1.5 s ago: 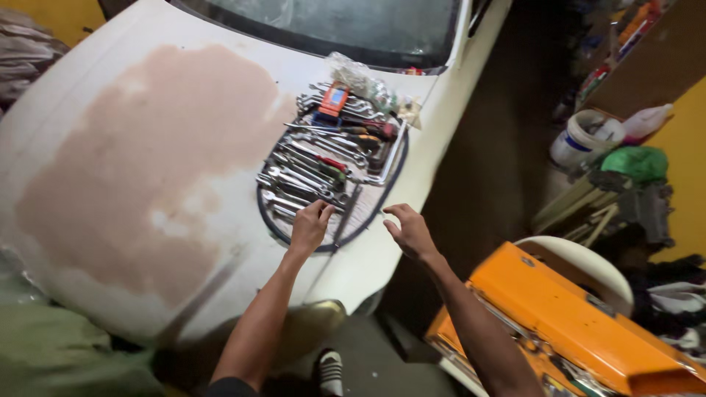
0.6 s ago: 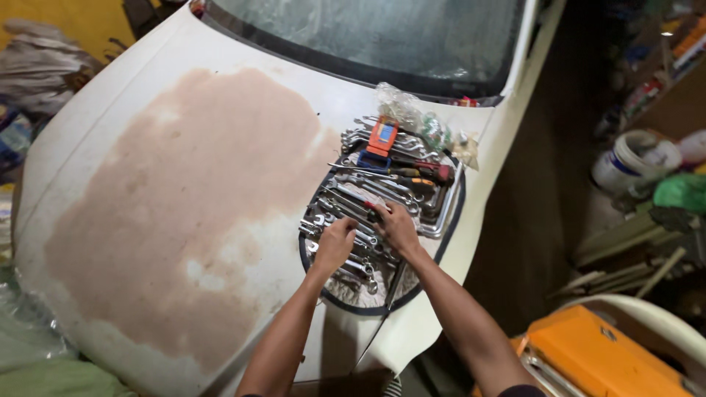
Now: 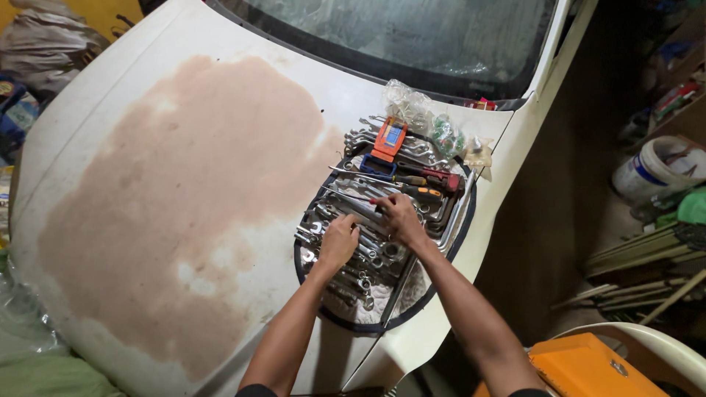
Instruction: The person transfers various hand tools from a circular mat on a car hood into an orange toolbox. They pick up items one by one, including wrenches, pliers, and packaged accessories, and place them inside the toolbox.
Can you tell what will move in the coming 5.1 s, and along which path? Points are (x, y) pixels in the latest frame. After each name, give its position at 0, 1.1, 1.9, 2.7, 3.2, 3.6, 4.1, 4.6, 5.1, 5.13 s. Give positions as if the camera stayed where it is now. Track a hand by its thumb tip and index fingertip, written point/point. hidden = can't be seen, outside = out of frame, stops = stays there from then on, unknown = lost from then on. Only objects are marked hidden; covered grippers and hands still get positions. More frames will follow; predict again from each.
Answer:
large steel combination wrench: hidden hidden (389, 226) (507, 301) (587, 375) outside (536, 375) (533, 363) stops
red-handled screwdriver: (371, 201) (388, 199) (386, 191) stops
left hand: (358, 229)/(358, 222) (363, 224)/(362, 214) (376, 215)/(385, 219) (505, 284)/(514, 290) (561, 336)/(564, 337) (527, 366)/(527, 361) (515, 358)/(516, 349) (513, 355)/(503, 337) stops
right hand: (384, 217)/(374, 201) (381, 222)/(389, 218) (402, 247)/(404, 240) (520, 359)/(515, 362) outside outside outside (571, 392)/(572, 390) (574, 394)/(577, 384) (573, 394)/(577, 385)

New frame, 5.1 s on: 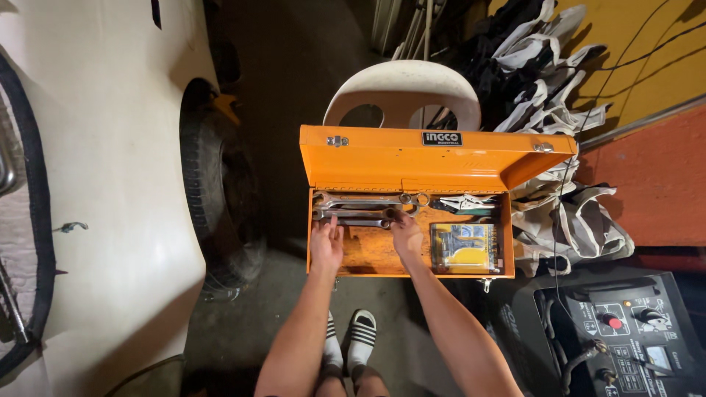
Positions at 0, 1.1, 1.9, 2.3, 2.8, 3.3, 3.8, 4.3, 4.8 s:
left hand: (329, 226)/(318, 215) (304, 256)/(281, 230) outside outside outside outside outside outside outside
right hand: (393, 224)/(395, 211) (361, 240)/(373, 210) outside/(54, 375) outside outside outside outside outside (16, 299)/(16, 298)

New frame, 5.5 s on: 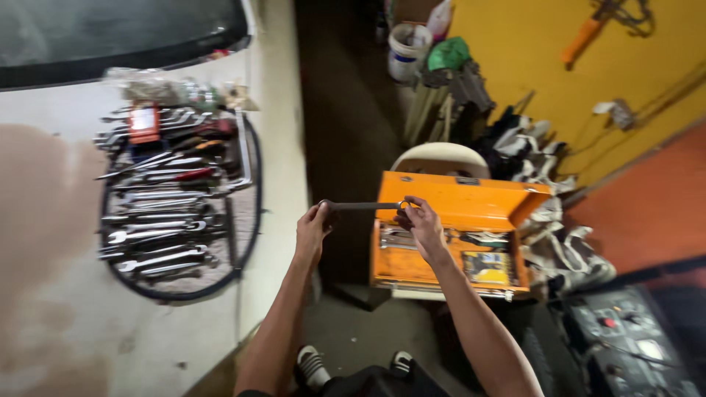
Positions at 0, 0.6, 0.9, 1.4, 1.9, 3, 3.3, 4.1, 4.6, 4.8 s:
steel combination wrench: (365, 206) (437, 215) (433, 215) (419, 238) (416, 234) (411, 236) (408, 239) (410, 250) stops
left hand: (324, 206)/(331, 205) (393, 219)/(396, 218) (394, 221)/(396, 220) (391, 239)/(390, 238) (392, 233)/(392, 231) (398, 244)/(390, 239) (391, 246)/(387, 243) (396, 239)/(391, 230) (389, 228)/(376, 213) (356, 240)/(347, 230)
right hand: (409, 207)/(406, 199) (468, 222)/(466, 214) (468, 223)/(464, 218) (445, 242)/(444, 241) (443, 234)/(443, 232) (437, 242)/(436, 240) (433, 244)/(433, 242) (445, 239)/(439, 229) (417, 221)/(416, 204) (388, 231)/(382, 214)

